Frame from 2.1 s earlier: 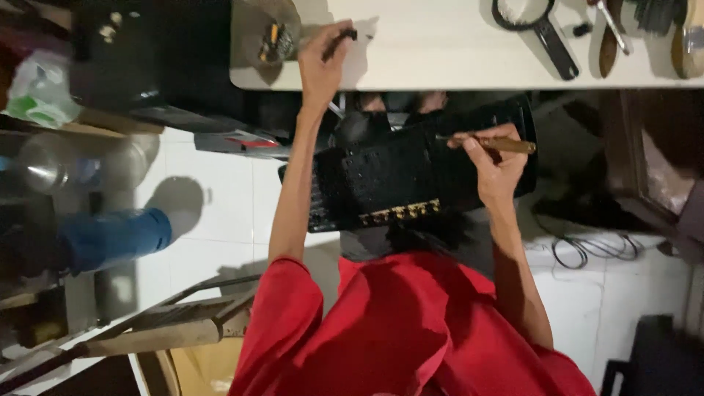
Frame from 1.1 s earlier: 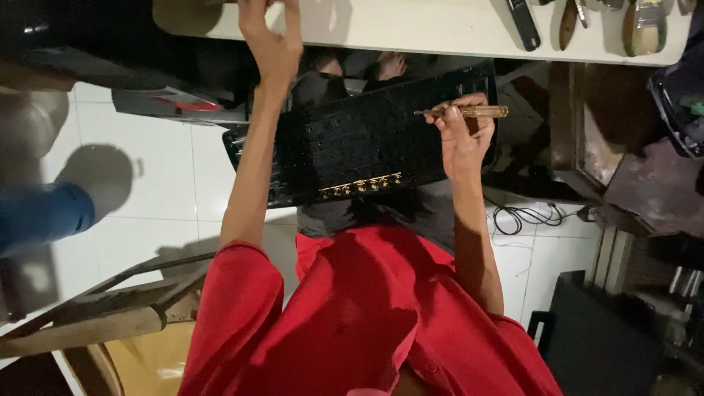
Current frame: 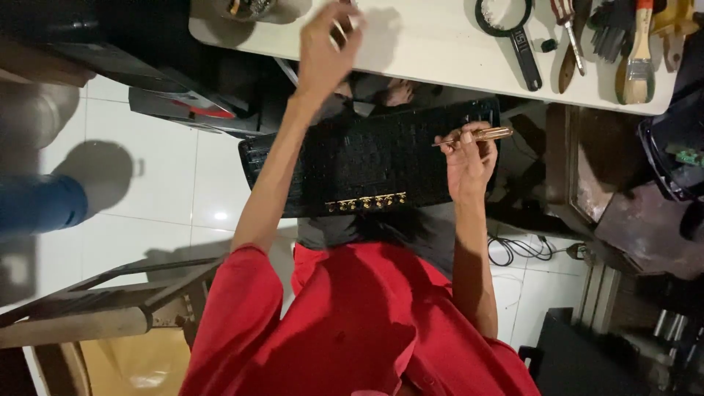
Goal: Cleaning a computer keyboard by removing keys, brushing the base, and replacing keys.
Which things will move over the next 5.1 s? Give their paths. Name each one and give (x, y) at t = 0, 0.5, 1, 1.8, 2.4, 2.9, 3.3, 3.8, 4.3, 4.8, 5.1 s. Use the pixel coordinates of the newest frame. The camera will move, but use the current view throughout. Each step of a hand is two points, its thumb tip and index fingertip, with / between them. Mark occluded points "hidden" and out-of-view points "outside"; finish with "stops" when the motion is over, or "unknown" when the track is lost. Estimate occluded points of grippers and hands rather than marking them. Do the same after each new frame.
black computer keyboard: (368, 160) (368, 160) (368, 160) (368, 160) (368, 160) (368, 160) (368, 160) (381, 159) (382, 156) (388, 155) (397, 189)
small gold-handled screwdriver: (479, 135) (480, 138) (478, 137) (475, 137) (478, 136) (482, 138) (484, 140) (491, 141) (545, 148) (574, 159) (578, 188)
black keycap: hidden outside outside (384, 3) stops
left hand: (363, 27)/(358, 25) outside outside (351, 92)/(362, 86) (358, 18)/(359, 18) (347, 14)/(353, 10) outside (391, 137)/(380, 117) (387, 146)/(377, 131) (398, 166)/(377, 155) (396, 209)/(390, 216)
right hand: (464, 133)/(465, 132) (463, 135)/(465, 135) (463, 134)/(463, 134) (463, 133)/(464, 131) (463, 134)/(464, 135) (467, 136)/(466, 136) (468, 137)/(467, 138) (480, 138)/(479, 132) (517, 141)/(520, 139) (568, 158)/(546, 159) (553, 183)/(549, 176)

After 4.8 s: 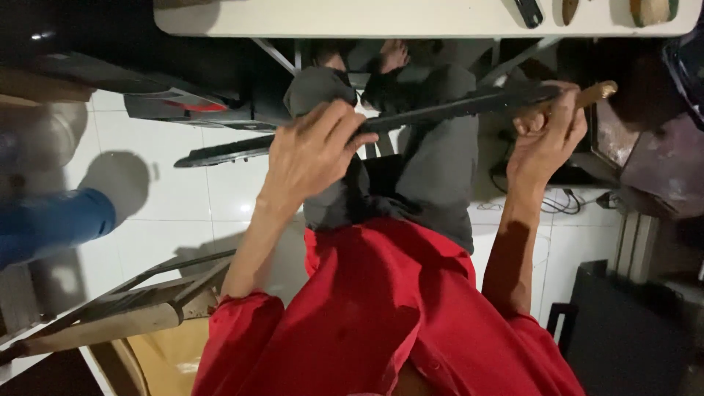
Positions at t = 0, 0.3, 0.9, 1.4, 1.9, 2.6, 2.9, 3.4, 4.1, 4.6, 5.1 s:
black computer keyboard: (374, 124) (391, 158) (375, 157) (374, 131) (373, 125) (370, 126) (369, 125) (371, 124) (372, 121) (373, 126) (374, 128)
small gold-handled screwdriver: (577, 98) (587, 130) (519, 133) (527, 108) outside outside outside outside hidden hidden hidden
brush with dark wooden handle: (570, 10) (570, 10) (570, 10) (570, 10) (570, 10) (570, 10) (570, 10) outside (534, 87) (491, 155) (459, 155)
left hand: (378, 134)/(355, 125) (383, 180)/(379, 187) (382, 191)/(387, 194) (377, 164)/(386, 167) (397, 172)/(392, 125) (394, 172)/(391, 124) (393, 172)/(391, 124) (394, 171)/(393, 122) (393, 174)/(392, 125) (396, 163)/(395, 122) (399, 168)/(397, 121)
right hand: (570, 98)/(547, 103) (558, 128)/(554, 122) (501, 138)/(500, 137) (510, 115)/(510, 107) (520, 34)/(516, 3) outside outside/(585, 2) outside (671, 67)/(691, 45) (487, 140)/(488, 141) (435, 155)/(443, 142)

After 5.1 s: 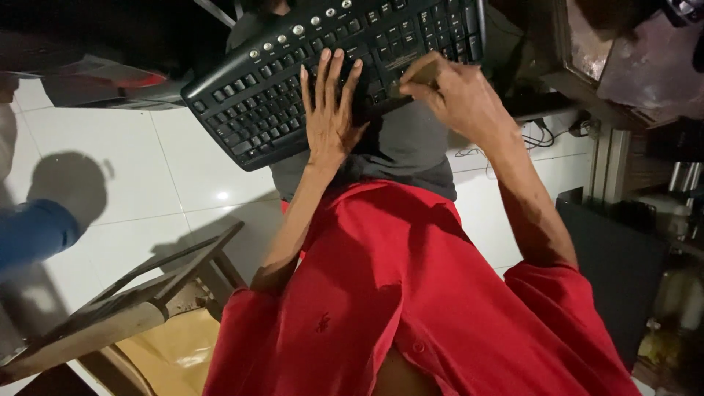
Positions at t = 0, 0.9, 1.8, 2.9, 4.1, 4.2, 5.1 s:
black computer keyboard: (336, 77) (333, 78) (333, 79) (338, 73) (340, 62) (342, 61) (351, 66)
brush with dark wooden handle: (431, 79) (417, 102) (422, 106) (420, 117) (424, 112) (421, 113) (458, 103)
left hand: (370, 118)/(359, 60) (370, 107)/(358, 63) (372, 115)/(358, 63) (403, 123)/(377, 17) (396, 117)/(377, 15) (401, 120)/(376, 14) (405, 121)/(376, 18)
right hand: (405, 90)/(413, 74) (409, 127)/(400, 120) (423, 117)/(426, 108) (408, 119)/(412, 111) (410, 108)/(407, 108) (405, 110)/(402, 104) (440, 94)/(443, 88)

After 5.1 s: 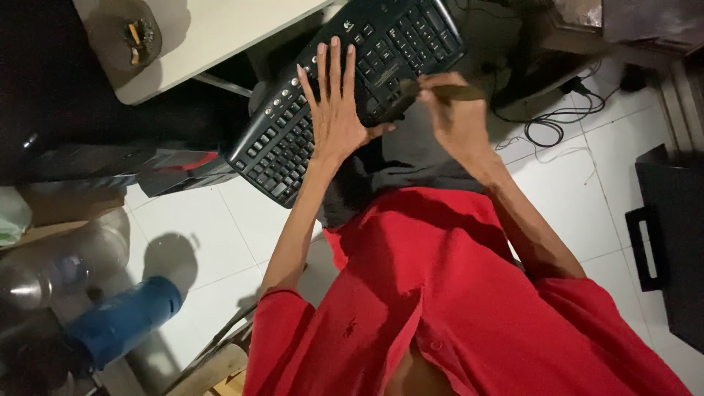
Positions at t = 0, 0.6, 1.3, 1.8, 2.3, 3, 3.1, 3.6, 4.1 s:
brush with dark wooden handle: (442, 91) (428, 95) (445, 84) (415, 97) (404, 110) (426, 96) (434, 90) (463, 77) (420, 101)
left hand: (406, 125)/(351, 49) (384, 93)/(350, 49) (337, 94)/(350, 51) (404, 127)/(350, 48) (397, 132)/(351, 51) (403, 136)/(353, 53) (394, 119)/(348, 45) (341, 70)/(302, 52) (339, 69)/(296, 60)
right hand: (423, 89)/(424, 84) (413, 92)/(412, 86) (423, 86)/(421, 82) (405, 96)/(405, 97) (391, 113)/(394, 112) (412, 94)/(413, 95) (421, 88)/(418, 87) (440, 79)/(437, 82) (404, 105)/(404, 101)

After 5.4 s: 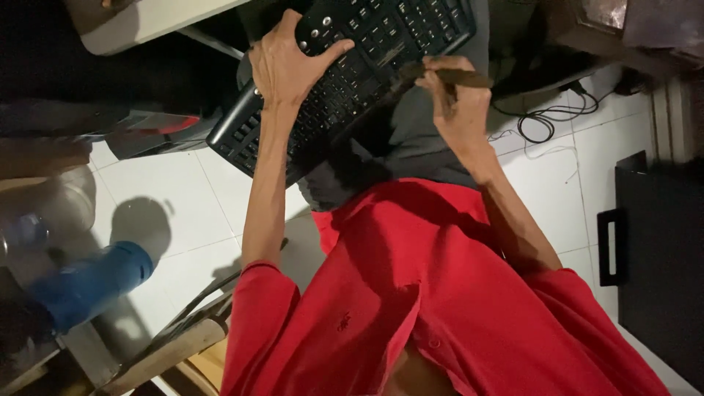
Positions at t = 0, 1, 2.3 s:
brush with dark wooden handle: (444, 75) (411, 74) (459, 82)
left hand: (350, 42)/(301, 23) (350, 44)/(304, 14) (351, 44)/(298, 6)
right hand: (431, 70)/(430, 64) (396, 86)/(400, 79) (439, 77)/(437, 75)

